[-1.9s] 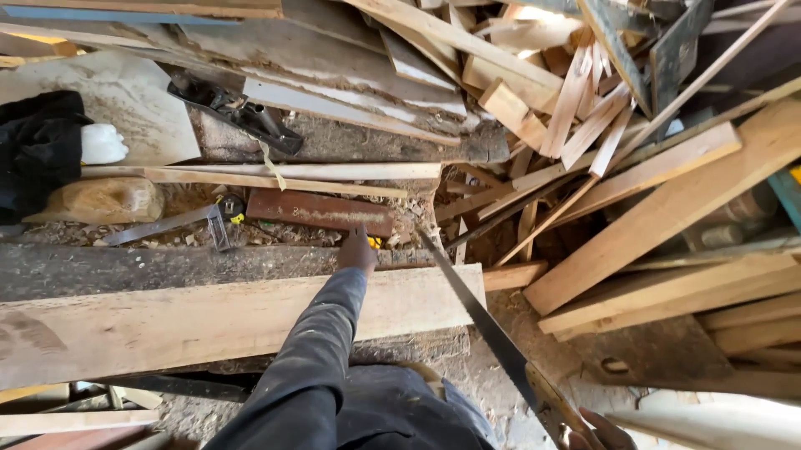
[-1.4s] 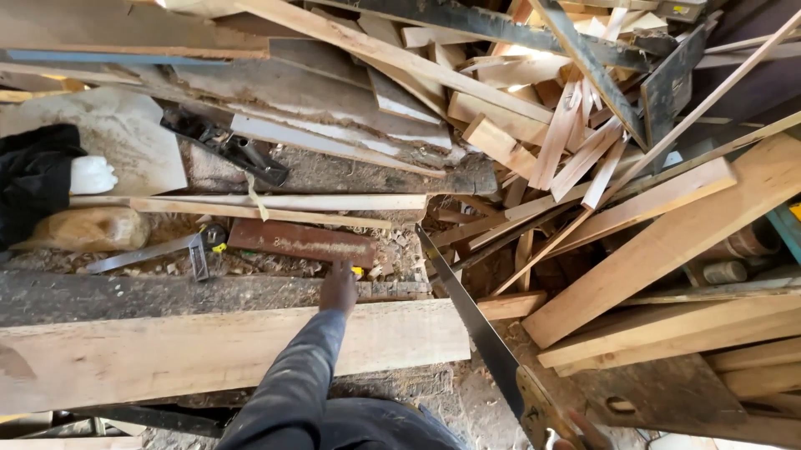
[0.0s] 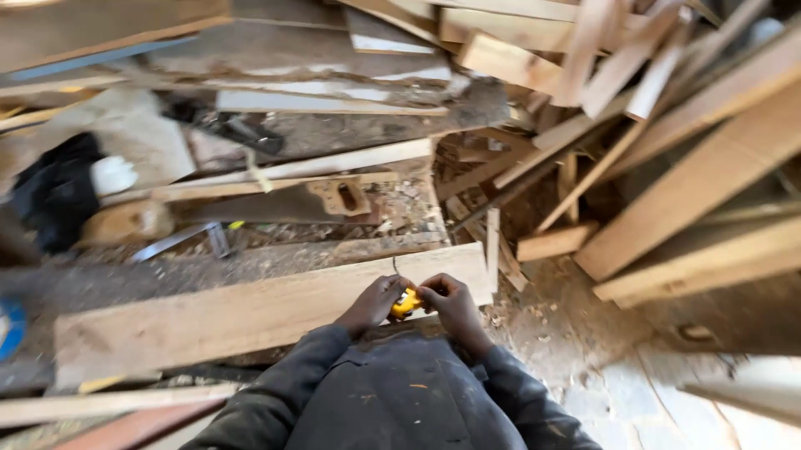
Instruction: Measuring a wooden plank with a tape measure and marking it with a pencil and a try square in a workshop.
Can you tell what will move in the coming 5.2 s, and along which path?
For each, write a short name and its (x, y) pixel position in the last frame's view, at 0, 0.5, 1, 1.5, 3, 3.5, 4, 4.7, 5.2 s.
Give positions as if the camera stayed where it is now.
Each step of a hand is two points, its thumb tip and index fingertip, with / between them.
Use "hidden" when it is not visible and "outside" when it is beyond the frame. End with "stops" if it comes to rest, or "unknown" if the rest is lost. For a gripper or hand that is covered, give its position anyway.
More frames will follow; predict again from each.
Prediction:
yellow tape measure: (405, 302) (413, 283) (373, 284) (367, 287) (176, 358) (116, 411) (105, 441) outside outside
left hand: (407, 281)/(411, 286) (429, 302)/(423, 294) (386, 297)/(377, 294) (375, 299)/(366, 294) (219, 340)/(220, 331) (168, 373)/(177, 368) (147, 393)/(159, 385) (64, 367)/(70, 353) (48, 360)/(60, 354)
right hand: (417, 292)/(420, 292) (430, 296)/(433, 292) (478, 275)/(479, 274) (481, 273)/(484, 275) unknown

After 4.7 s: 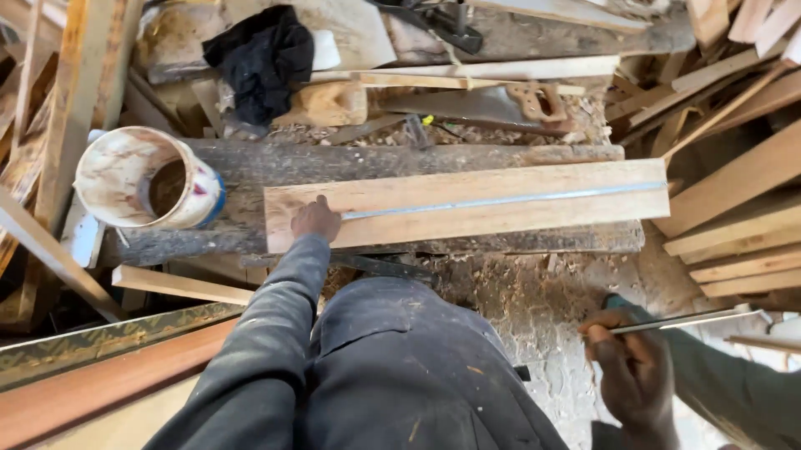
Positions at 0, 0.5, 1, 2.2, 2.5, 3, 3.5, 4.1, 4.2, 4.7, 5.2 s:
yellow tape measure: (335, 217) (311, 216) (314, 224) (305, 211) stops
dark pencil: (682, 321) (538, 243) (425, 202) (366, 193) stops
left hand: (333, 213)/(324, 204) (304, 209)/(302, 209) (308, 220)/(302, 219) (302, 205)/(292, 205) stops
right hand: (597, 330)/(582, 337) (489, 257)/(487, 260) (402, 206)/(401, 208) (346, 197)/(344, 196) stops

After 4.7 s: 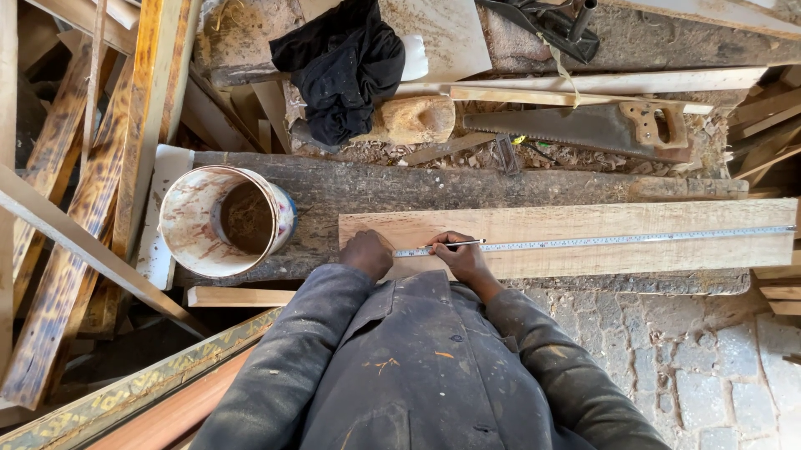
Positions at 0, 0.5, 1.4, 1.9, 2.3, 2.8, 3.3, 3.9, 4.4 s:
yellow tape measure: (387, 252) (386, 254) (388, 255) (386, 256) (387, 259) (449, 281) (575, 278) (614, 284) (697, 291)
dark pencil: (457, 243) (455, 243) (552, 267) (593, 359) (621, 373) (648, 342) (694, 327) (664, 356) (635, 397)
left hand: (387, 251)/(371, 244) (385, 251)/(371, 244) (387, 254)/(371, 244) (383, 255)/(371, 249) (383, 256)/(372, 249) (456, 288)/(454, 291) (596, 288)/(583, 287) (639, 278)/(626, 277) (737, 288)/(721, 284)
right hand: (432, 246)/(429, 247) (433, 247)/(429, 245) (538, 256)/(531, 254) (580, 339)/(569, 332) (604, 354)/(591, 347) (631, 331)/(614, 329) (665, 314)/(656, 314) (649, 342)/(635, 337) (621, 378)/(609, 374)

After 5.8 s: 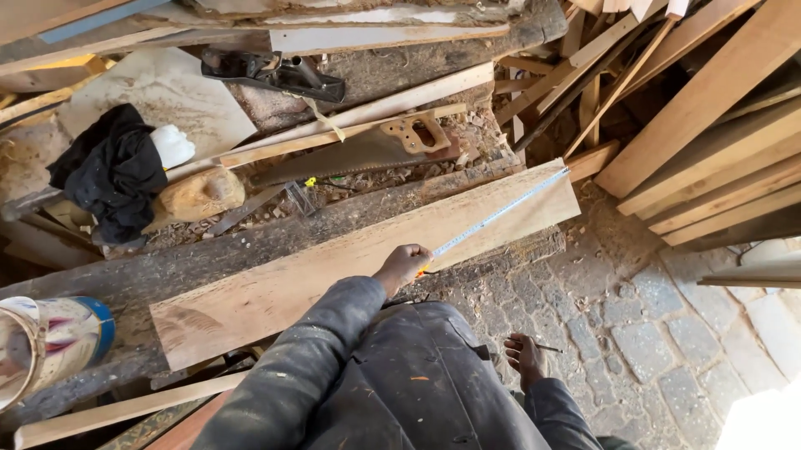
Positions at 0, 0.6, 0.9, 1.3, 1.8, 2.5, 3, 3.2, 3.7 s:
yellow tape measure: (421, 269) (427, 254) (345, 298) (284, 304) (171, 299) (136, 295) stops
wide pale wooden plank: (369, 255) (369, 255) (369, 255) (369, 255) (369, 255) (369, 255) (376, 259) (393, 262) (389, 260)
dark pencil: (539, 346) (531, 352) (530, 364) (513, 322) (487, 325) (499, 344) (508, 347) (505, 338) (491, 306)
left hand: (431, 256)/(432, 262) (443, 243)/(444, 246) (356, 289)/(357, 294) (287, 293)/(291, 295) (168, 294)/(179, 299) (138, 301)/(118, 284) (169, 352)/(158, 356) (188, 363)/(194, 382) (185, 359)/(199, 365)
right hand: (520, 336)/(511, 337) (513, 339)/(504, 340) (510, 351)/(500, 354) (495, 313)/(484, 317) (468, 317)/(461, 322) (475, 335)/(468, 340) (477, 362)/(482, 342) (486, 325)/(480, 335) (474, 295)/(466, 295)

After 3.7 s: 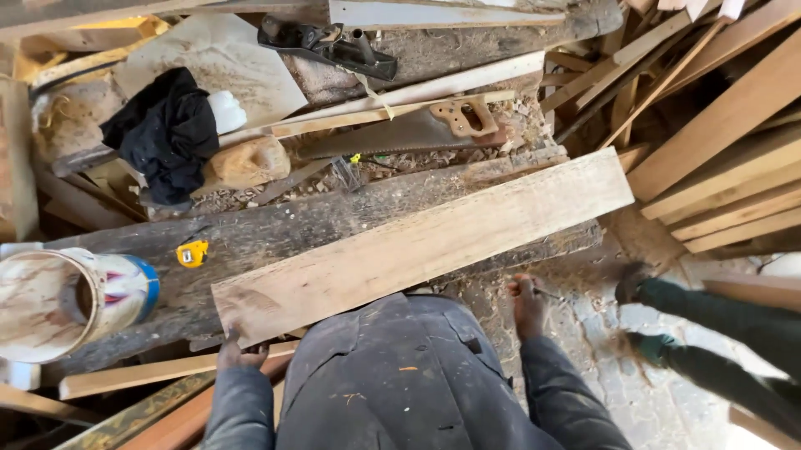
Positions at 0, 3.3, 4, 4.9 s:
wide pale wooden plank: (428, 244) (483, 268) (403, 262) (398, 259)
dark pencil: (541, 291) hidden (607, 251) (638, 279)
left hand: (231, 324)/(242, 332) (431, 246)/(408, 248) (399, 271)/(387, 240) (358, 176)/(354, 188)
right hand: (524, 280)/(515, 279) (702, 258)/(685, 250) (585, 243)/(576, 251) (619, 261)/(617, 264)

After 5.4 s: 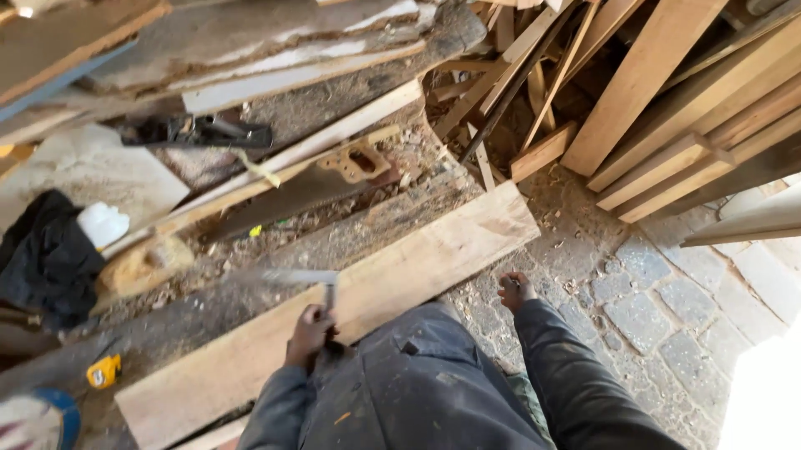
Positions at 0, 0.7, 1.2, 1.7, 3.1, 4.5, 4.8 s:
wide pale wooden plank: (344, 304) (344, 304) (344, 304) (346, 303) (421, 264) stops
dark pencil: (516, 284) (560, 398) (567, 249) (537, 207) (623, 206) (602, 221) (592, 219)
metal try square: (310, 276) (351, 324) (384, 326) (493, 252) (530, 200) (537, 186) (535, 186)
left hand: (333, 315)/(327, 312) (353, 365)/(333, 354) (404, 358)/(394, 344) (486, 312)/(478, 299) (481, 196)/(471, 191) (500, 182)/(487, 178) (499, 183)/(486, 177)
right hand: (502, 276)/(503, 277) (535, 384)/(538, 382) (557, 246)/(565, 244) (517, 207)/(522, 206) (605, 198)/(598, 199) (590, 219)/(580, 221) (579, 218)/(575, 217)

